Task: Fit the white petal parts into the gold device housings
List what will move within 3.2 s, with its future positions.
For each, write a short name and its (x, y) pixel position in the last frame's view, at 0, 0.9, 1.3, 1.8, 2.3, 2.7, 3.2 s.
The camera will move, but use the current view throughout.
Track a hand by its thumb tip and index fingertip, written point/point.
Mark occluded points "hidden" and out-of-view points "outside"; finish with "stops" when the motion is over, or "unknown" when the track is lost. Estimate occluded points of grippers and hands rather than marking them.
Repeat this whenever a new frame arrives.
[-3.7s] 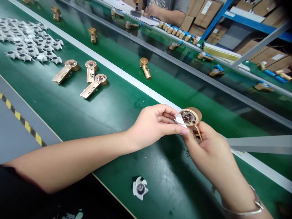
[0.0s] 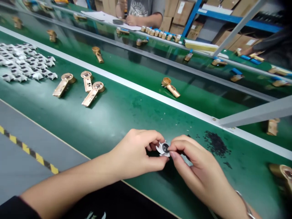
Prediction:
white petal part: (163, 148) (159, 138) (153, 143) (146, 129) (136, 113) (138, 115) (132, 115)
gold device housing: (273, 126) (273, 126) (218, 116) (182, 110) (160, 106) (164, 117) (156, 121)
left hand: (164, 158)/(164, 150) (162, 146)/(156, 141) (161, 168)/(156, 138) unknown
right hand: (174, 153)/(171, 157) (177, 137)/(170, 128) unknown

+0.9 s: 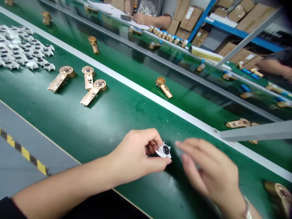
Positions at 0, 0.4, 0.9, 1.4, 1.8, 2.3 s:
white petal part: (164, 151) (161, 156) (156, 143) (150, 126) (151, 127) (144, 125)
gold device housing: (239, 123) (213, 120) (187, 116) (164, 113) (169, 128) (159, 131)
left hand: (166, 160)/(160, 153) (166, 188)/(160, 150) unknown

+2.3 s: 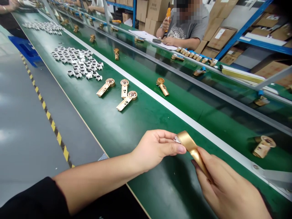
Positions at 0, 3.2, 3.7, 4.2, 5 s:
gold device housing: (192, 149) (156, 85) stops
cardboard box: hidden hidden hidden (245, 210) (234, 133)
heap of white petal parts: hidden hidden hidden (240, 206) (210, 133)

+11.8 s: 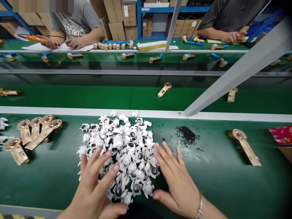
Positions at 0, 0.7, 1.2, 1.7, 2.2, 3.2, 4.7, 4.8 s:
gold device housing: (165, 89) (165, 89) (165, 89) (165, 89) (136, 85) (126, 95) (139, 96) (139, 96)
white petal part: (135, 114) (134, 113) (136, 100) (121, 106) (110, 90) (112, 95) hidden hidden
left hand: (124, 191)/(120, 166) (131, 113)/(141, 111) (133, 101)/(140, 89) (116, 113)/(117, 97) (106, 95)/(105, 84) (109, 102)/(107, 84) (110, 114)/(114, 111) (111, 112)/(113, 109)
right hand: (152, 184)/(155, 150) (179, 137)/(176, 141) (145, 104)/(142, 107) (126, 104)/(124, 107) (133, 85)/(141, 85) (115, 105)/(121, 109) (171, 135)/(171, 139) (172, 135)/(172, 141)

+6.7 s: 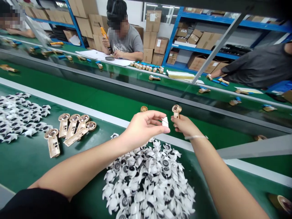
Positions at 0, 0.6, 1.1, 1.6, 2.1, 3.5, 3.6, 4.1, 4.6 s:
gold device housing: (177, 113) (173, 125) (171, 128) (193, 132) (162, 118) stops
gold device housing: (260, 138) (260, 138) (260, 138) (260, 138) (260, 138) (214, 126) (213, 125) (180, 126) (181, 128)
white petal part: (165, 122) (165, 122) (162, 123) (183, 125) (178, 123) hidden hidden hidden hidden
white petal part: hidden hidden hidden (152, 139) (150, 133) (176, 132) (178, 136) (174, 128) (168, 125)
left hand: (172, 132)/(166, 119) (170, 133)/(167, 118) (170, 130)/(161, 110) (150, 142)/(156, 141) (150, 136)/(151, 135) (181, 143)/(176, 125) (183, 150)/(178, 131) (178, 138)/(174, 123) (176, 137)/(167, 121)
right hand: (170, 117)/(170, 118) (170, 137)/(173, 141) (167, 138)/(171, 140) (198, 141)/(198, 140) (202, 179)/(200, 180) (202, 118)/(204, 116) (202, 118)/(207, 117) (187, 125)/(180, 137) (178, 138)/(186, 137)

